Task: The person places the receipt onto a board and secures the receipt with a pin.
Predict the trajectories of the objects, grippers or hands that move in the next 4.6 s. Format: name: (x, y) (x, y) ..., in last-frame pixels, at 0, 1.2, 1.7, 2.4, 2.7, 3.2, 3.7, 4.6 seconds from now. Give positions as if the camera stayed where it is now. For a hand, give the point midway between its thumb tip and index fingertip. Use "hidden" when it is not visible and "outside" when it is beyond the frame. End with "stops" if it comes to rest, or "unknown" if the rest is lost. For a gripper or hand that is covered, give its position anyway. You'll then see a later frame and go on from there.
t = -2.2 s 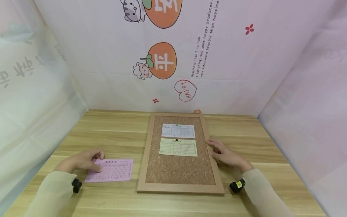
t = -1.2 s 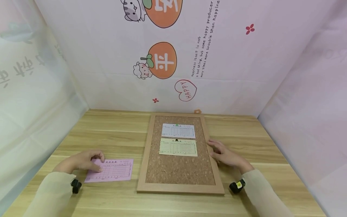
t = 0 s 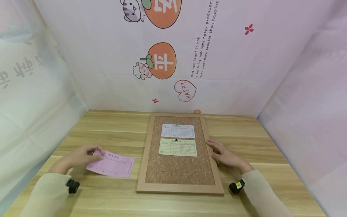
pink paper receipt: (111, 165) (115, 154) (120, 151) (131, 152) (136, 153) (145, 154) (156, 157) (166, 157)
left hand: (106, 157) (107, 145) (112, 144) (123, 145) (128, 146) (138, 147) (147, 149) (159, 151)
right hand: (212, 147) (211, 147) (211, 147) (211, 148) (211, 148) (207, 150) (203, 153) (193, 158)

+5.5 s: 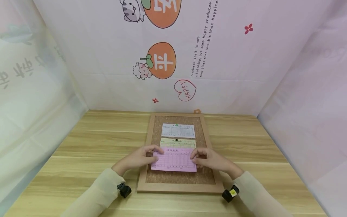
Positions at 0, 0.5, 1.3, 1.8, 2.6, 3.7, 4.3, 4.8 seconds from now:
pink paper receipt: (174, 160) (176, 164) (178, 168) stops
left hand: (164, 157) (164, 163) (165, 167) stops
right hand: (196, 161) (198, 166) (199, 169) (198, 170) (199, 169) (200, 166) (211, 160) (220, 158)

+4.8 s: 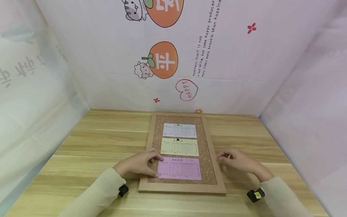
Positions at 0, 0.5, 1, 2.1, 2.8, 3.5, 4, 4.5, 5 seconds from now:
small clear push pin: hidden hidden hidden hidden (233, 167) (230, 164) (226, 162) (217, 158) (207, 157)
right hand: (222, 159) (231, 161) (237, 165) (238, 167) (238, 166) (235, 164) (230, 161) (222, 157) (212, 156)

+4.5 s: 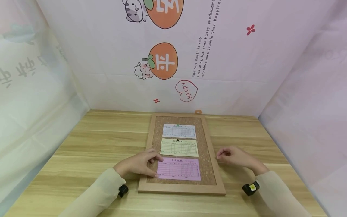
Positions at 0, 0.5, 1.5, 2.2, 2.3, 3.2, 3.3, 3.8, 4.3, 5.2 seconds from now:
small clear push pin: (217, 159) (207, 158) (191, 158) (182, 157) (180, 157) (176, 157) stops
right hand: (221, 158) (211, 156) (195, 158) (187, 157) (185, 156) (180, 157) stops

